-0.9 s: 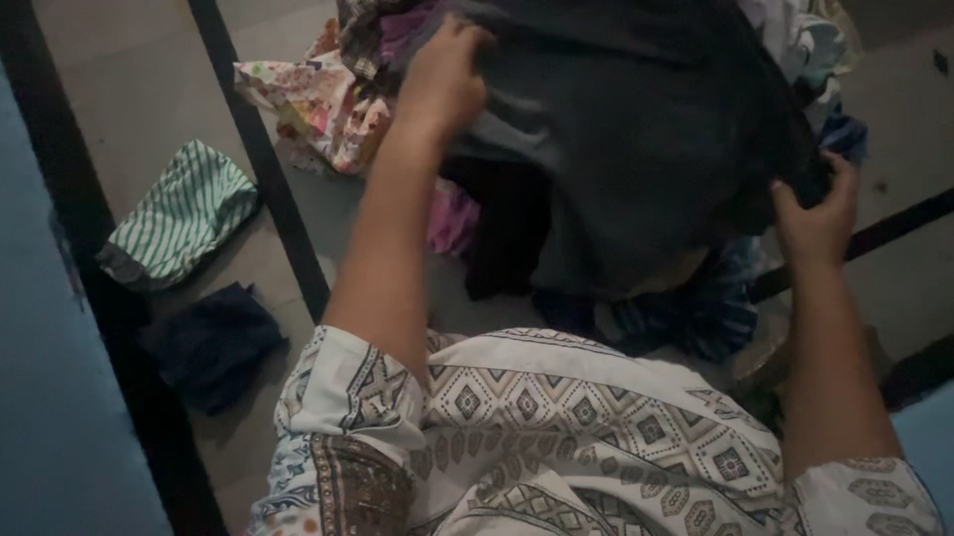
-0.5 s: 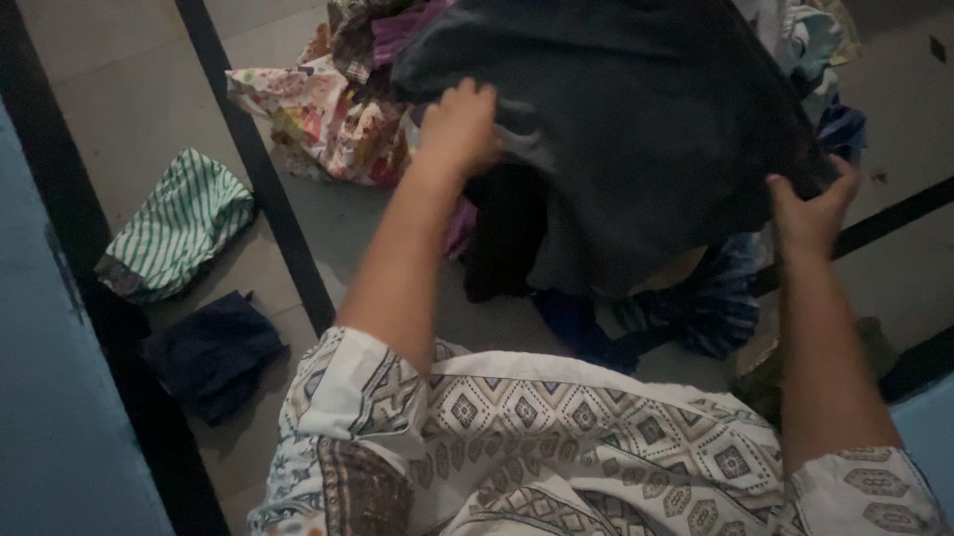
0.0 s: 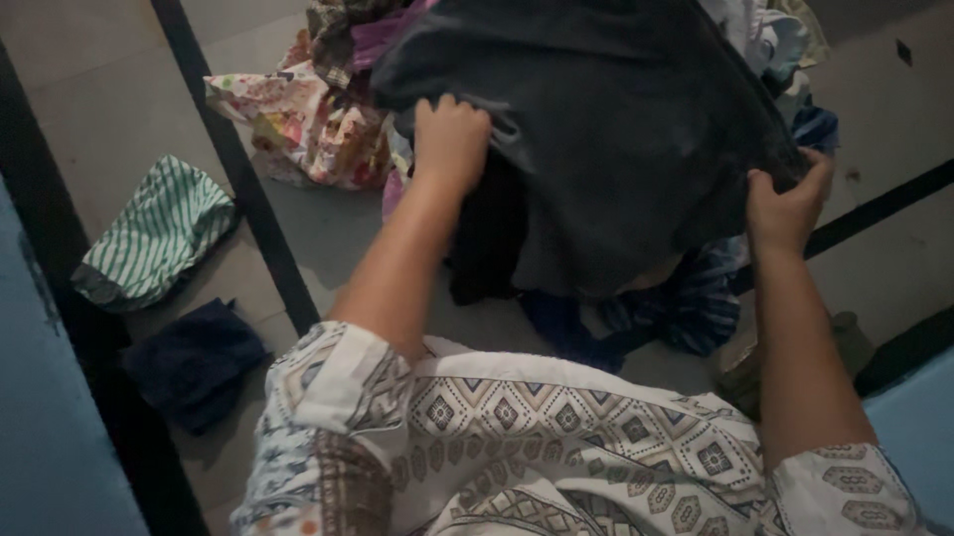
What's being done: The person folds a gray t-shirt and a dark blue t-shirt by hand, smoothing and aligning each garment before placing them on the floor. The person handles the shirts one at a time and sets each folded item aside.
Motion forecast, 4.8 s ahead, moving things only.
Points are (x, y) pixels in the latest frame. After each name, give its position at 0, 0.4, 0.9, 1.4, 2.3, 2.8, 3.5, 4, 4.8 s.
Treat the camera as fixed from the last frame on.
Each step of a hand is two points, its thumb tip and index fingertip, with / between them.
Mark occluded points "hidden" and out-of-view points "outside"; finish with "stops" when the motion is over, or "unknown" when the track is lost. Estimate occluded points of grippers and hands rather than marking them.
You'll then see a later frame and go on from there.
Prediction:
dark gray garment: (596, 127) (601, 128) (596, 142) (535, 132) (674, 230) (672, 254) (687, 164) (677, 176) (652, 220)
left hand: (477, 131)/(478, 128) (493, 167)/(492, 165) (515, 216)/(513, 199) (591, 206)/(640, 184) (515, 145)/(527, 105) (497, 192)/(536, 119) (684, 128)/(688, 81) (678, 145)/(676, 98) (655, 154)/(679, 66)
right hand: (756, 171)/(803, 143) (764, 170)/(801, 144) (769, 171)/(782, 140) (679, 293)/(648, 273) (842, 240)/(858, 205) (878, 263)/(892, 214) (674, 179)/(744, 132) (683, 195)/(737, 147) (711, 185)/(764, 129)

